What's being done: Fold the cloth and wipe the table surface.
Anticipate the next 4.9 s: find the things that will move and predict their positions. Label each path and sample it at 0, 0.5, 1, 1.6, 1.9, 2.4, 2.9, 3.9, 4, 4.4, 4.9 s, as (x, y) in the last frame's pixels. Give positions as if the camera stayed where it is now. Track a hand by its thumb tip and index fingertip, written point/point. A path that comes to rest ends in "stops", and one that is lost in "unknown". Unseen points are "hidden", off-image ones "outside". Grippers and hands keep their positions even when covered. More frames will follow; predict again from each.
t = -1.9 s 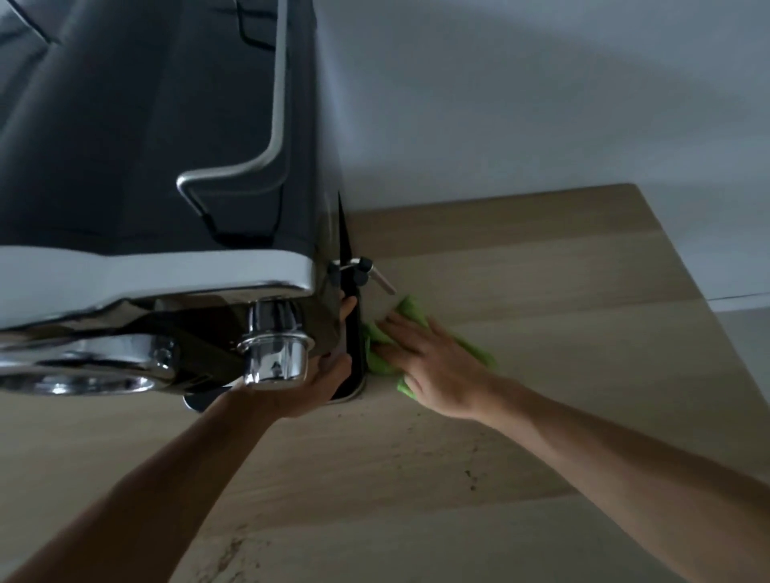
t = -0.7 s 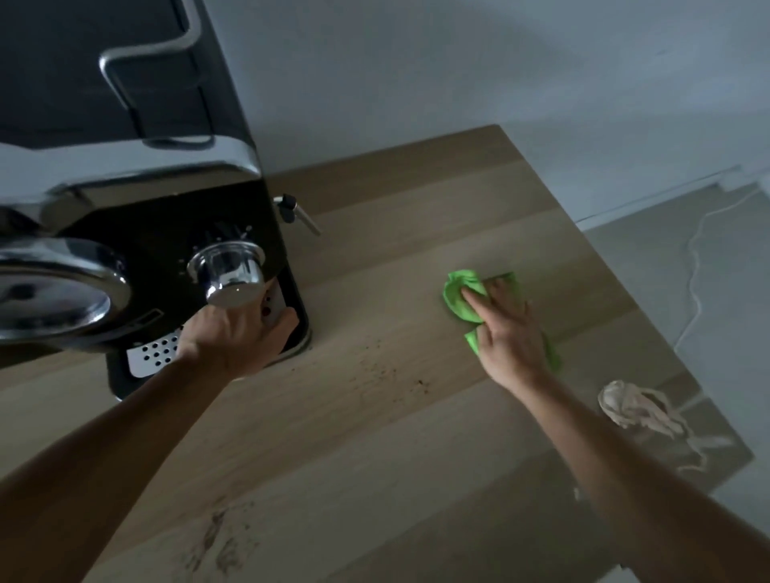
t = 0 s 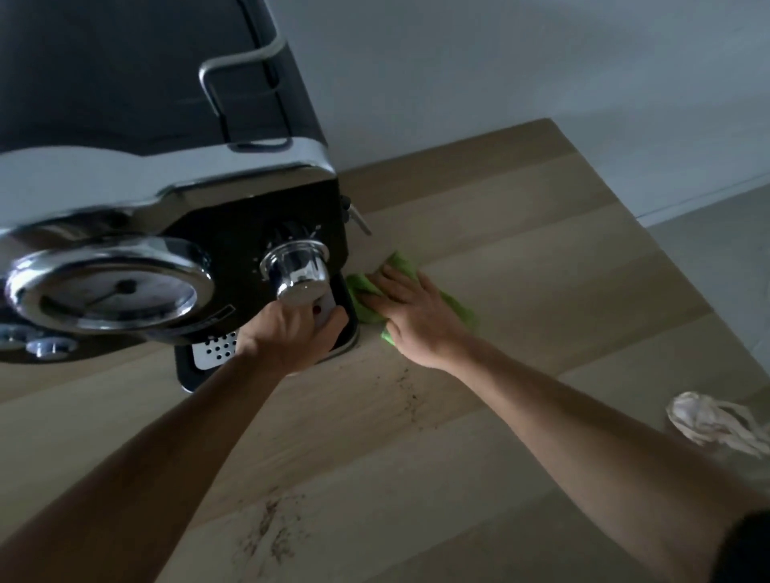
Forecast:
green cloth: (395, 296) (490, 367) (447, 320) (428, 359) (488, 337) (424, 398) (380, 387) (530, 417) (537, 433) (525, 487) (346, 518)
right hand: (381, 318)/(358, 291) (477, 386)/(468, 344) (433, 328)/(420, 295) (426, 386)/(408, 348) (506, 358)/(484, 326) (428, 414)/(416, 373) (362, 417)/(358, 364) (542, 436)/(515, 387) (542, 459)/(516, 405) (528, 515)/(509, 452) (330, 545)/(337, 478)

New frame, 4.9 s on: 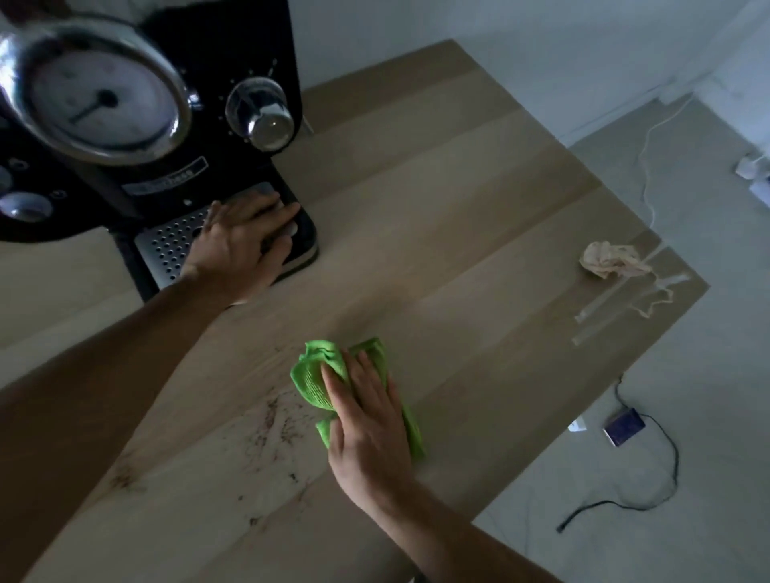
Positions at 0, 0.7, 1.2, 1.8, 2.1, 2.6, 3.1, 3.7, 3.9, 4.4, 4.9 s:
green cloth: (343, 389) (342, 303) (269, 339) (224, 377) (254, 330) (270, 368) (307, 409) (262, 431) (243, 351) (216, 367) (219, 360)
left hand: (289, 233)/(291, 208) (248, 254)/(260, 220) (238, 257)/(251, 220) (235, 255)/(251, 220) (234, 256)/(249, 219) (235, 257)/(250, 218) (234, 256)/(249, 216) (237, 254)/(250, 217) (235, 257)/(252, 219) (234, 258)/(240, 218) (82, 369)/(57, 342)
right hand: (333, 412)/(327, 362) (335, 321)/(337, 284) (263, 377)/(241, 334) (231, 405)/(197, 368) (250, 364)/(233, 326) (270, 406)/(251, 358) (304, 442)/(295, 387) (262, 467)/(253, 405) (237, 382)/(233, 334) (221, 398)/(189, 365) (226, 391)/(201, 362)

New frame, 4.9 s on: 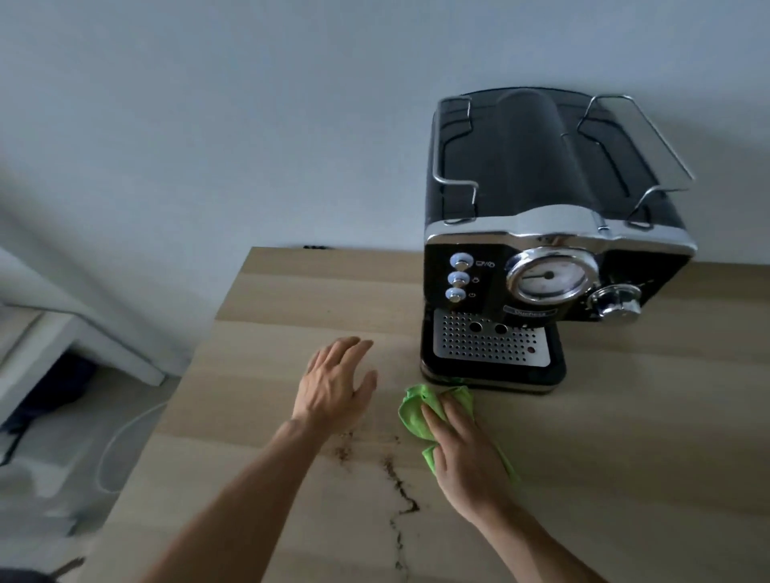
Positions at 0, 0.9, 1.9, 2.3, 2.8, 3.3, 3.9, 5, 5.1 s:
green cloth: (438, 421) (392, 256) (388, 311) (372, 271) (355, 317) (338, 329) (317, 269) (278, 361) (312, 347)
left hand: (375, 371)/(366, 345) (324, 389)/(308, 349) (323, 391)/(310, 350) (300, 396)/(294, 356) (294, 401)/(287, 362) (293, 400)/(288, 362) (287, 405)/(281, 366) (251, 469)/(240, 437) (251, 468)/(241, 439)
right hand: (431, 447)/(425, 412) (383, 270)/(390, 246) (382, 333)/(390, 302) (375, 283)/(373, 256) (367, 323)/(351, 298) (355, 331)/(319, 316) (320, 280)/(300, 255) (298, 364)/(243, 374) (331, 347)/(281, 349)

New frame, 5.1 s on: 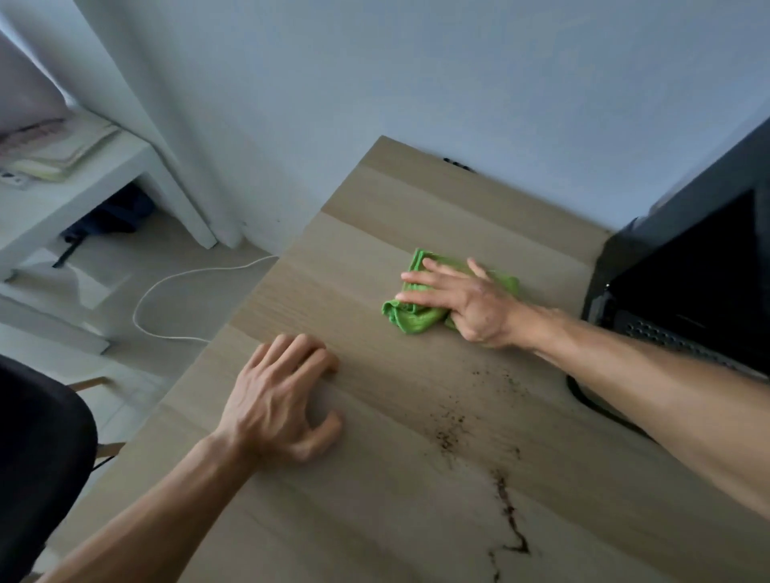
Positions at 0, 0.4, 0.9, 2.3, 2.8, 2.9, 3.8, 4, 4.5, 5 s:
green cloth: (436, 293) (469, 340) (482, 369) (506, 432) (478, 446) (500, 452) (502, 501) (555, 520) (480, 560) outside
left hand: (335, 413)/(329, 372) (337, 419)/(330, 378) (335, 441)/(318, 401) (332, 465)/(324, 416) (329, 478)/(326, 413) (327, 496)/(326, 415) (335, 541)/(325, 443) (334, 544)/(325, 445) (331, 551)/(328, 447) outside/(347, 515)
right hand: (456, 302)/(400, 281) (475, 363)/(442, 300) (506, 376)/(444, 350) (504, 454)/(497, 377) (498, 460)/(433, 433) (519, 467)/(459, 435) (527, 511)/(451, 490) (570, 536)/(515, 470) outside/(434, 506) outside/(502, 579)

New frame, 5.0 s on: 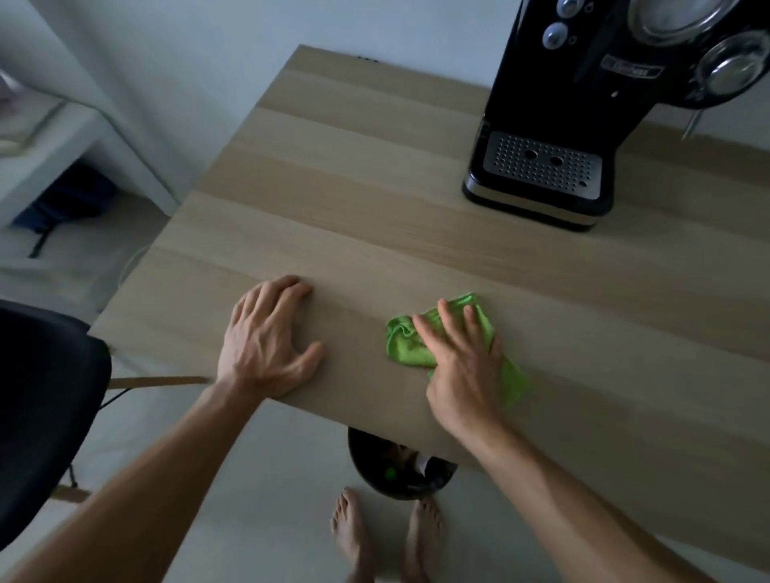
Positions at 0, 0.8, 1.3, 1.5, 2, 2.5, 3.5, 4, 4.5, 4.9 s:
green cloth: (445, 341) (395, 332) (419, 370) (492, 387) (411, 377) (409, 416) (416, 441) (425, 430) (422, 391) (360, 466)
left hand: (322, 342)/(305, 287) (318, 352)/(317, 302) (333, 374)/(340, 322) (335, 375)/(343, 324) (334, 375)/(343, 324) (331, 369)/(343, 323) (339, 376)/(346, 322) stops
right hand: (446, 361)/(418, 305) (412, 343)/(363, 311) (452, 394)/(432, 335) (500, 408)/(502, 346) (426, 401)/(434, 338) (434, 426)/(391, 389) (431, 455)/(386, 412) (432, 448)/(408, 389) (438, 413)/(427, 357) (386, 488)/(362, 435)

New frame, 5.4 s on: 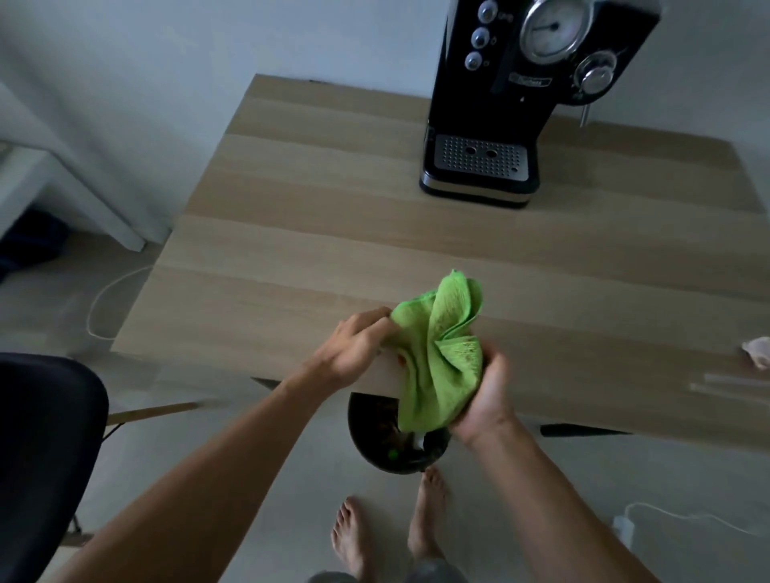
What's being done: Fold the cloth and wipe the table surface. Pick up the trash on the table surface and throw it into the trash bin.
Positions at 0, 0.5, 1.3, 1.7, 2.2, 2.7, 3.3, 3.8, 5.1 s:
green cloth: (438, 351) (424, 346) (425, 347) (430, 350) (436, 355) (437, 350) (428, 336) stops
crumpled tissue with paper strip: (758, 352) (758, 352) (758, 352) (758, 352) (758, 352) (758, 352) (758, 352) (758, 352) (637, 300)
clear plastic straws: (731, 387) (731, 387) (731, 387) (731, 387) (731, 387) (731, 387) (731, 387) hidden (508, 377)
left hand: (398, 328)/(408, 334) (404, 303)/(416, 290) (399, 314)/(392, 272) (415, 340)/(393, 296) (434, 386)/(423, 315) (429, 390)/(415, 301) (573, 344)/(561, 279) outside/(768, 323) (567, 355)/(572, 350)
right hand: (461, 331)/(424, 331) (461, 356)/(453, 353) (492, 346)/(496, 345) (483, 354)/(495, 369) (467, 380)/(479, 318) (474, 386)/(482, 317) (640, 350)/(634, 308) outside (653, 314)/(651, 291)

